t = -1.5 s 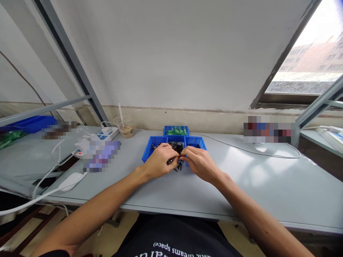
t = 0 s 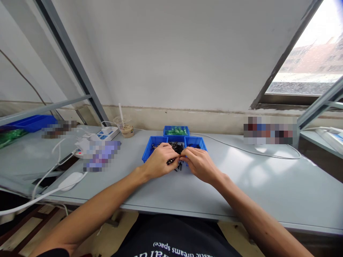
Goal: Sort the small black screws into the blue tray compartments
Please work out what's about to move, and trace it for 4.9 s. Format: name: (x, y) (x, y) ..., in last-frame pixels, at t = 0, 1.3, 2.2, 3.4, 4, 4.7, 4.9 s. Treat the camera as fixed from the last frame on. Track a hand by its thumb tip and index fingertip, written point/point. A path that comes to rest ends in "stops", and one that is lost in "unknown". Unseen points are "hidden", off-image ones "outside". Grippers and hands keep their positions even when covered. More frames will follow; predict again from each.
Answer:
left hand: (180, 159)/(179, 162) (180, 157)/(181, 157) (175, 167)/(175, 168) (178, 156)/(178, 156) stops
right hand: (182, 157)/(183, 160) (186, 153)/(186, 155) (192, 144)/(191, 143) (182, 156)/(182, 158) (185, 152)/(183, 153) (183, 155)/(182, 153) (184, 153)/(184, 156)

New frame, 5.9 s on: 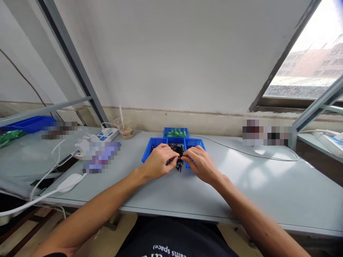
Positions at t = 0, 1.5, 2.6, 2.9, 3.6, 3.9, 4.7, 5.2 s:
small black screw: (180, 156) (180, 157) (180, 158) (180, 157) (180, 158) (189, 149) hidden hidden
left hand: (177, 158)/(179, 159) (178, 159)/(179, 161) (179, 160)/(179, 163) (179, 160)/(178, 163) (180, 160)/(179, 163) (180, 162)/(181, 161) (179, 169)/(180, 170) (179, 170)/(179, 170)
right hand: (182, 157)/(184, 160) (181, 157)/(182, 161) (180, 159)/(183, 163) (181, 158)/(183, 163) (180, 159)/(183, 163) (190, 148)/(192, 154) (188, 148)/(192, 153) (187, 149)/(191, 154)

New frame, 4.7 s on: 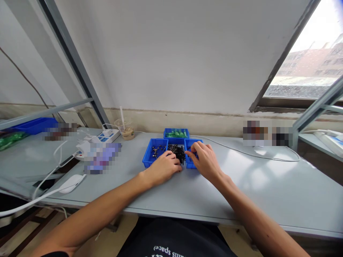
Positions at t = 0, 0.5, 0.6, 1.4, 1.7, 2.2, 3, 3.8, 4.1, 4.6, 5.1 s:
left hand: (179, 170)/(180, 171) (179, 171)/(179, 170) (179, 170)/(179, 170) (178, 170)/(181, 168) (178, 171)/(181, 168) (181, 165)/(181, 166) (181, 161)/(181, 160) (180, 157)/(180, 158) (181, 158)/(182, 156) (179, 157)/(181, 158) (178, 160)/(180, 162)
right hand: (188, 149)/(193, 154) (188, 150)/(191, 154) (188, 150)/(191, 154) (186, 151)/(190, 155) (186, 151)/(190, 155) (184, 155)/(185, 159) (181, 160)/(182, 164) (182, 159)/(181, 159) (183, 157)/(182, 159) (186, 154)/(184, 158) (183, 157)/(183, 161)

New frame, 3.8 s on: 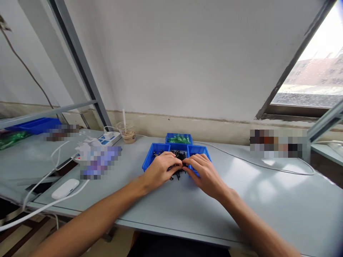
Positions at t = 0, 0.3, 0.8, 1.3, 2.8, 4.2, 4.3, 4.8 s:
left hand: (182, 166)/(182, 167) (183, 166)/(184, 164) (181, 165)/(183, 166) (180, 168)/(182, 171) (180, 168)/(182, 171) (181, 169)/(179, 174) stops

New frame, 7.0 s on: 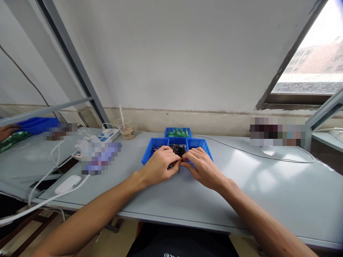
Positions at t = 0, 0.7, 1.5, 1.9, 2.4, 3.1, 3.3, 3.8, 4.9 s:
right hand: (182, 162)/(184, 165) (183, 161)/(186, 167) (184, 160)/(185, 166) (183, 161)/(188, 168) (184, 160)/(184, 163) (201, 142)/(204, 150) (202, 142)/(203, 150) (194, 147)/(197, 156) (189, 157)/(184, 161)

